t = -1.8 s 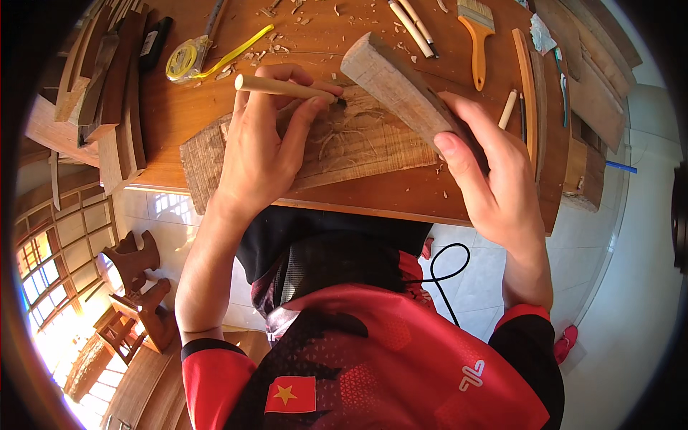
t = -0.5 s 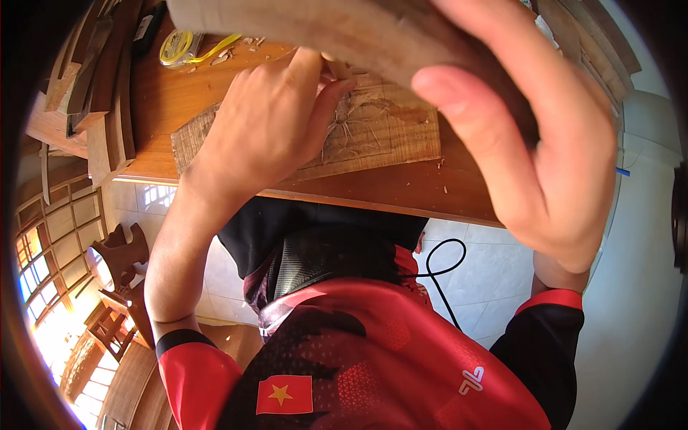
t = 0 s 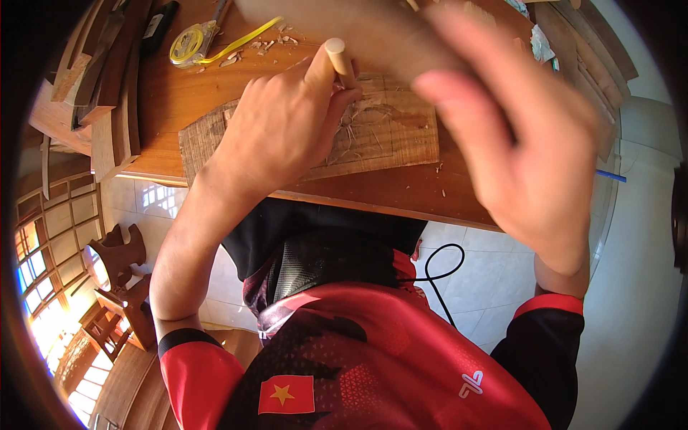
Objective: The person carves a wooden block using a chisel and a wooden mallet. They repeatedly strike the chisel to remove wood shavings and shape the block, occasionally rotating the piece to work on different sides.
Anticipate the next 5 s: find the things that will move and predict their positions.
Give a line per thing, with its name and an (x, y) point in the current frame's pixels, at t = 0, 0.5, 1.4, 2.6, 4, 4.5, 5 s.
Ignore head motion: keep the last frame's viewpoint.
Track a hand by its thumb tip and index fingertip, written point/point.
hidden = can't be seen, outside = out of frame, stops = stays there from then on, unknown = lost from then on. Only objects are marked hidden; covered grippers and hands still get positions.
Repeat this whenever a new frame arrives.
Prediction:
small chisel with pale wooden handle: (345, 69) (301, 91) (301, 92) (412, 62) (405, 55) (434, 77) (435, 81)
long wooden mallet stick: (387, 41) (358, 84) (436, 117) (483, 131) (499, 150) (504, 154) (509, 152)
left hand: (348, 93)/(337, 75) (327, 107)/(319, 91) (330, 101)/(322, 82) (397, 84)/(392, 73) (401, 77)/(395, 77) (432, 91)/(430, 85) (436, 93)/(431, 92)
right hand: (427, 87)/(423, 22) (388, 117)/(390, 55) (446, 148)/(442, 122) (488, 138)/(476, 111) (504, 158)/(491, 130) (511, 159)/(496, 135) (520, 148)/(504, 125)

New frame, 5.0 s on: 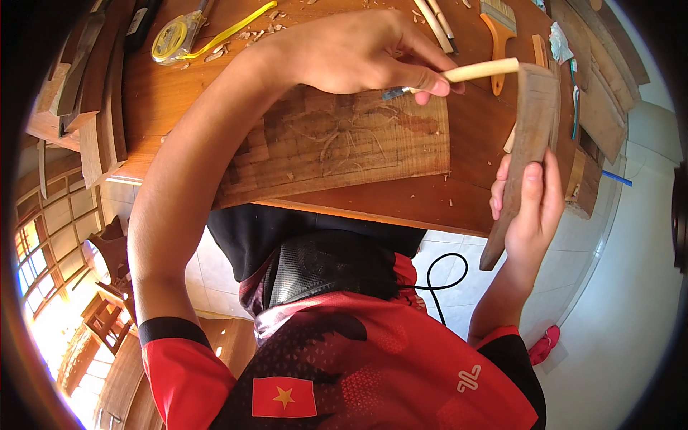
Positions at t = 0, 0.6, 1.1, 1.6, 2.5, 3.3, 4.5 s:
small chisel with pale wooden handle: (450, 77) (450, 86) (445, 87) (442, 91) (440, 91) (434, 91) (428, 93)
long wooden mallet stick: (527, 163) (531, 168) (516, 168) (527, 169) (531, 160) (521, 157) (507, 156)
left hand: (452, 92)/(444, 89) (452, 99)/(448, 95) (451, 100)/(451, 98) (445, 102)/(448, 101) (435, 103)/(442, 102) (428, 106)/(436, 101) (423, 105)/(434, 96)
right hand: (540, 162)/(523, 132) (551, 147)/(527, 125) (538, 146)/(510, 128) (541, 149)/(513, 127) (545, 134)/(518, 114) (538, 134)/(508, 112) (526, 132)/(497, 111)

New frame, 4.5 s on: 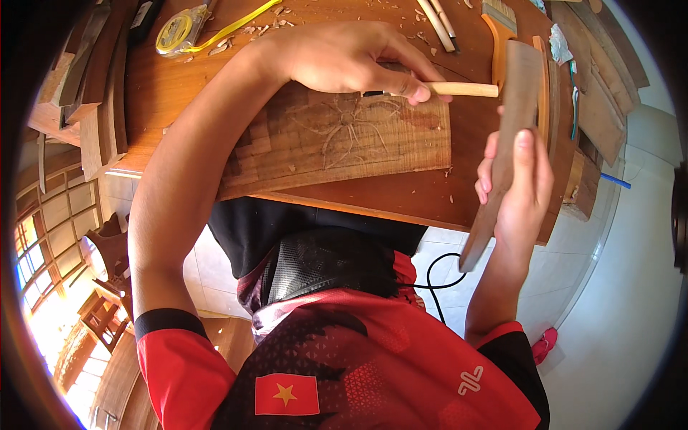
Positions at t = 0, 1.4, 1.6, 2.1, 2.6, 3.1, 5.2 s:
small chisel with pale wooden handle: (430, 89) (302, 87) (310, 83) (322, 82) (358, 60) (360, 61) hidden
long wooden mallet stick: (507, 153) (480, 130) (479, 133) (476, 130) (487, 117) (454, 89) (463, 103)
left hand: (425, 100)/(435, 93) (312, 100)/(339, 91) (316, 96)/(345, 88) (323, 96)/(347, 91) (335, 89)/(354, 73) (355, 84)/(364, 64) unknown
right hand: (527, 129)/(498, 108) (488, 122)/(466, 99) (489, 125)/(467, 102) (482, 129)/(461, 108) (491, 129)/(473, 96) (470, 106)/(481, 39) (463, 99)/(451, 80)

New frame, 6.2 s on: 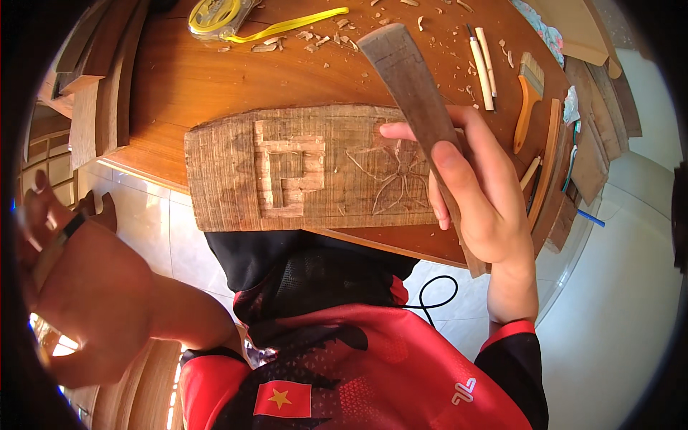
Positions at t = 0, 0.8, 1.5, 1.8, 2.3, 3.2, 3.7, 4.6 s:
small chisel with pale wooden handle: hidden (118, 168) (157, 207) (160, 174) (161, 41) outside outside (178, 90)
long wooden mallet stick: (439, 138) (474, 137) (500, 166) (505, 202) (492, 251) (429, 273) (394, 284) (385, 232)
carved wooden block: (326, 168) (326, 168) (326, 168) (336, 157) (350, 127) (358, 99) (346, 115) (315, 148)
right hand: (443, 140)/(419, 116) (476, 139)/(460, 119) (464, 179)/(488, 136) (485, 187)/(492, 161) (475, 243)/(497, 176) (404, 281)/(393, 230) (351, 298)/(343, 249) (341, 269)/(332, 211)

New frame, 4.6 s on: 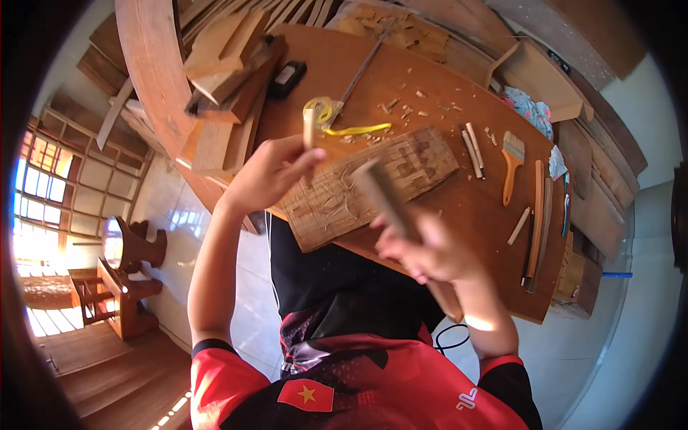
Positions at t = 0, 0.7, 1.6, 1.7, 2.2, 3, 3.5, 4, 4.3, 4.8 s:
small chisel with pale wooden handle: (308, 145) (417, 171) (418, 166) (416, 166) (418, 169) (413, 170) (413, 170) (411, 173) stops
long wooden mallet stick: (409, 234) (465, 173) (508, 165) (492, 170) (489, 182) (491, 178) (480, 184) (481, 185) (504, 178) (500, 176)
left hand: (318, 150)/(305, 167) (416, 186)/(415, 175) (408, 177)/(412, 167) (409, 177)/(413, 167) (410, 179)/(416, 165) (407, 180)/(411, 168) (406, 179)/(410, 168) (405, 181)/(407, 171) (404, 184)/(406, 174) (401, 186)/(406, 176)
right hand: (383, 245)/(380, 229) (438, 160)/(436, 161) (504, 160)/(497, 142) (499, 162)/(489, 150) (496, 172)/(491, 156) (488, 173)/(485, 155) (481, 167)/(475, 162) (483, 173)/(476, 173) (492, 163)/(485, 157) (487, 166)/(479, 159)

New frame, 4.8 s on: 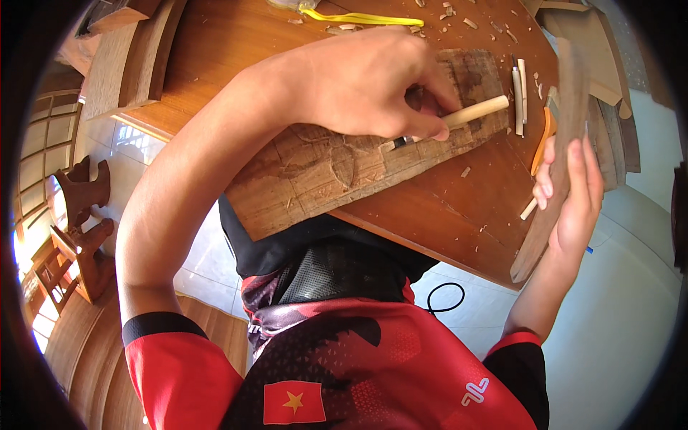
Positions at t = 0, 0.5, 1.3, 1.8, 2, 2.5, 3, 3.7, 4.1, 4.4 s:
small chisel with pale wooden handle: (449, 121) (447, 124) (439, 96) (413, 6) (405, 1) (403, 9) (441, 81) (414, 79) (420, 83) (423, 82)
long wooden mallet stick: (563, 163) (564, 163) (522, 169) (414, 136) (409, 144) (523, 120) (569, 139) (558, 157) stops
left hand: (433, 132)/(438, 112) (428, 132)/(436, 111) (418, 116)/(419, 93) (413, 34)/(388, 33) (409, 20)/(377, 23) (412, 18)/(378, 22) (437, 102)/(421, 87) (413, 105)/(401, 83) (422, 106)/(413, 82) (428, 104)/(417, 84)
right hand: (555, 143)/(539, 121) (552, 144)/(538, 134) (490, 185)/(497, 153) (382, 150)/(410, 124) (383, 161)/(407, 139) (464, 112)/(477, 104) (528, 115)/(550, 113) (542, 166)/(549, 120) (546, 171)/(547, 118) (548, 174)/(547, 120)

